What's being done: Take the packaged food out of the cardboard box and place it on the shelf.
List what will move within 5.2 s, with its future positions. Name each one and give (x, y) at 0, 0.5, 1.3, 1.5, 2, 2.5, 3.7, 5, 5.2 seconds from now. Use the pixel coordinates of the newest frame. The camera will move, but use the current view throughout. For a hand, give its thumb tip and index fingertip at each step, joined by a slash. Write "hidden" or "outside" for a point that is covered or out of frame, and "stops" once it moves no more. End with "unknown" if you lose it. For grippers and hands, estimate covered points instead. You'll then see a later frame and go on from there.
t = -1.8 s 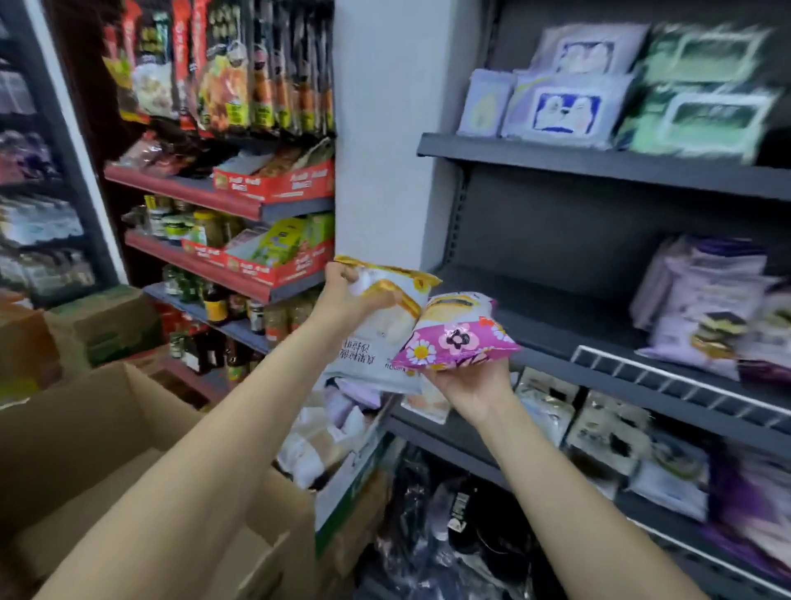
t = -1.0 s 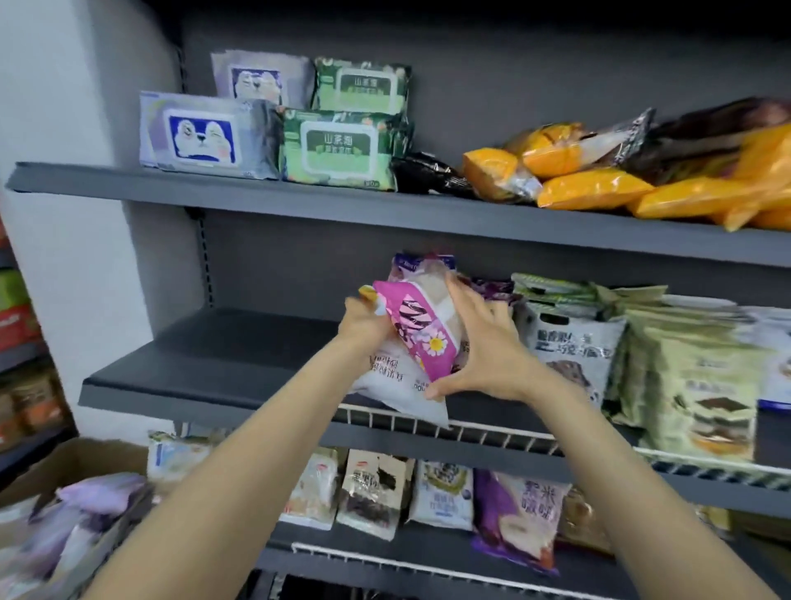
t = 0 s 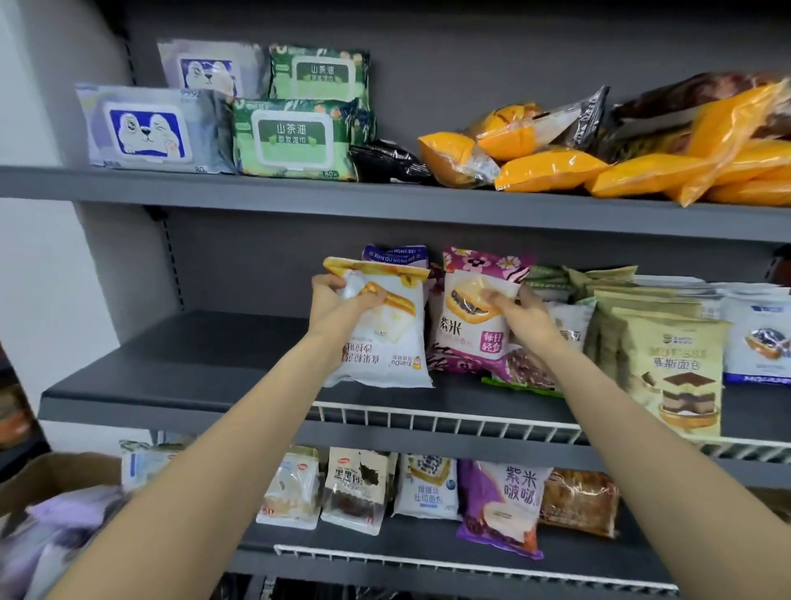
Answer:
white and yellow bread packet: (381, 324) (399, 326) (623, 374) (757, 437) outside (707, 343) hidden hidden hidden
magenta floral purple-rice bread packet: (476, 309) (467, 340) stops
left hand: (387, 292)/(347, 282) (404, 298)/(368, 287) (588, 319)/(511, 231) outside/(730, 370) outside/(790, 310) (693, 390)/(700, 303) (176, 558)/(167, 539) outside outside
right hand: (481, 290)/(491, 291) (474, 325)/(507, 285) (662, 346)/(654, 346) outside outside (729, 329)/(729, 319) (275, 527)/(256, 526) outside outside

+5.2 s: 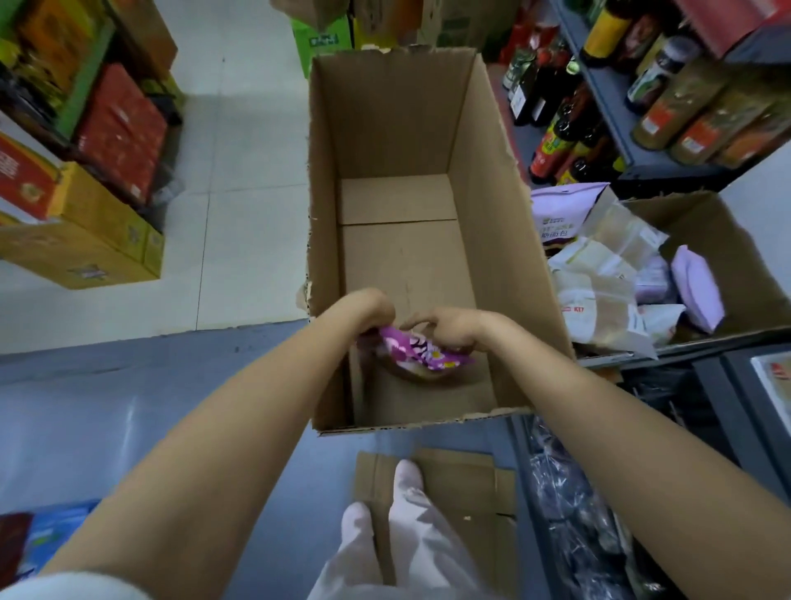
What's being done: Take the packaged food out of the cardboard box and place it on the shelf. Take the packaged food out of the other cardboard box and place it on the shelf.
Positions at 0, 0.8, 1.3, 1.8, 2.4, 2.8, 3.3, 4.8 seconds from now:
magenta floral purple-rice bread packet: (418, 353) outside hidden hidden hidden hidden hidden hidden
lavender mousse bread packet: hidden hidden hidden hidden hidden hidden (728, 275) outside
translucent pineapple bread packet: hidden hidden hidden hidden hidden hidden (673, 258) (747, 204)
left hand: (384, 320)/(386, 330) outside unknown
right hand: (434, 337)/(403, 328) outside unknown

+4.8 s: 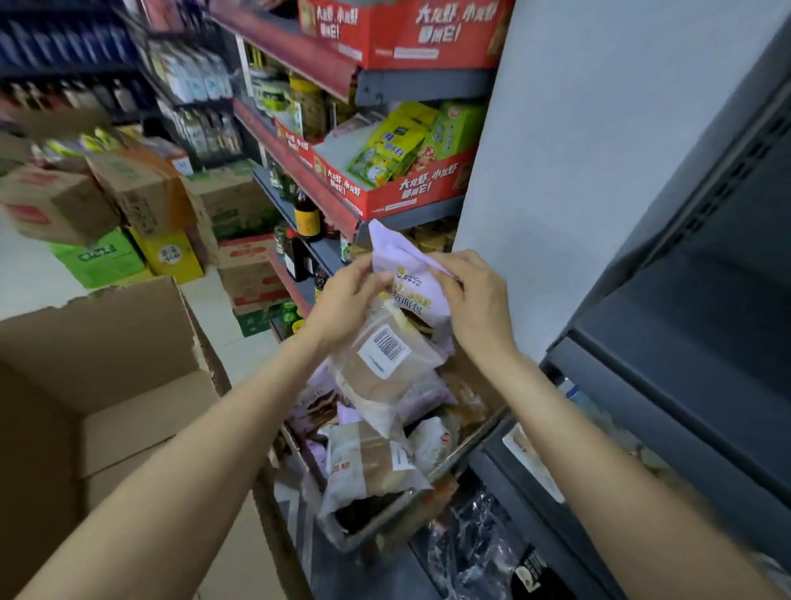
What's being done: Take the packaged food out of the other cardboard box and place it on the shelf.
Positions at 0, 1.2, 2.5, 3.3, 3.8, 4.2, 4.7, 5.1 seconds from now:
translucent pineapple bread packet: (383, 359) hidden outside outside outside outside outside outside

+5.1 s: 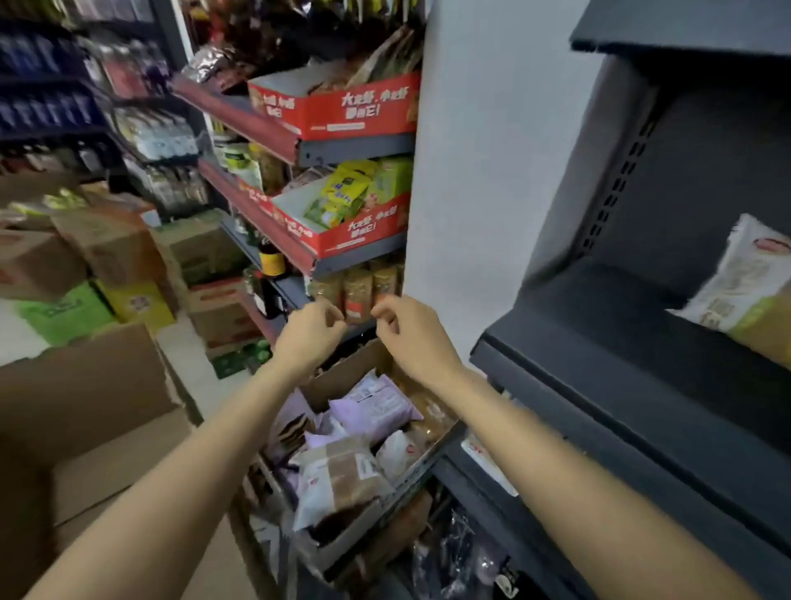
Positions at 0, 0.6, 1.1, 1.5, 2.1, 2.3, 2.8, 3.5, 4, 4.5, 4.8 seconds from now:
translucent pineapple bread packet: (339, 480) (335, 479) (356, 357) (413, 256) outside outside outside outside outside stops
lavender mousse bread packet: (292, 423) (284, 399) (296, 369) (362, 251) outside outside (751, 256) (773, 284) outside outside outside
left hand: (338, 320)/(340, 321) (275, 412)/(262, 390) (279, 342)/(279, 349) (367, 208)/(362, 221) (710, 188)/(704, 194) (719, 177)/(734, 176) (737, 153)/(754, 146) (754, 181)/(749, 202) outside (782, 365)/outside (781, 366)/outside
right hand: (382, 315)/(372, 310) (335, 502)/(329, 445) (361, 353)/(355, 352) (396, 273)/(411, 252) outside outside outside outside outside outside outside

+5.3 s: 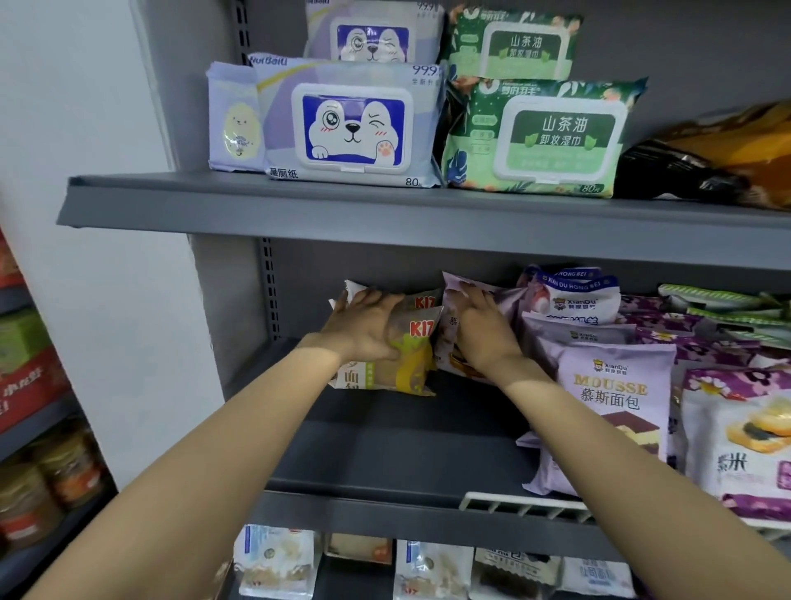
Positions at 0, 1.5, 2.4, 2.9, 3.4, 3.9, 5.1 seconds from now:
translucent pineapple bread packet: (386, 349) hidden hidden (369, 411) stops
lavender mousse bread packet: (470, 324) hidden hidden (470, 362) stops
lavender mousse bread packet: hidden outside outside outside (435, 339) (414, 331) (481, 316)
lavender mousse bread packet: hidden outside outside (42, 492) (309, 371) (345, 396) (363, 376)
left hand: (400, 352)/(402, 290) outside outside (94, 351)/(88, 355) (293, 268)/(294, 277) (378, 299)/(375, 310) (354, 284)/(351, 299)
right hand: (464, 326)/(452, 285) outside (40, 494)/(9, 501) (153, 333)/(168, 292) (440, 265)/(461, 264) (383, 290)/(384, 254) (477, 277)/(506, 247)

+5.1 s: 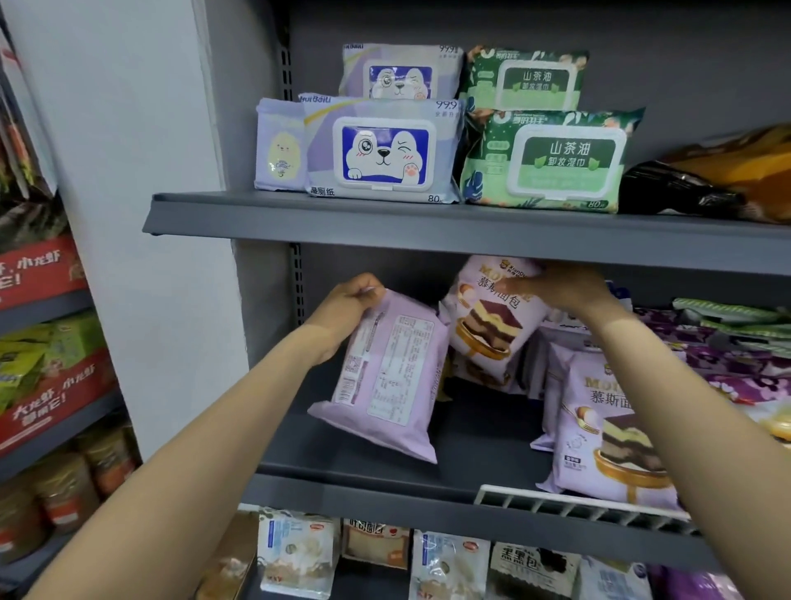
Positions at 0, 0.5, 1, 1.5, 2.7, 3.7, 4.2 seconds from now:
translucent pineapple bread packet: (395, 394) (395, 394) (395, 394) (395, 394) (389, 369) (400, 353) (398, 357)
lavender mousse bread packet: (494, 312) (495, 355) (503, 300) stops
lavender mousse bread packet: (387, 371) (402, 365) (437, 359) (465, 346) (493, 374) stops
left hand: (378, 291)/(377, 303) (393, 286)/(390, 300) (413, 298)/(420, 308) (409, 288)/(435, 312) (379, 362)/(394, 356) (400, 322)/(406, 307) (413, 360)/(414, 323)
right hand: (492, 285)/(519, 259) (498, 328)/(491, 312) (450, 310)/(421, 329) (460, 303)/(478, 297) (481, 342)/(481, 307) (476, 344)/(441, 297) (452, 341)/(437, 317)

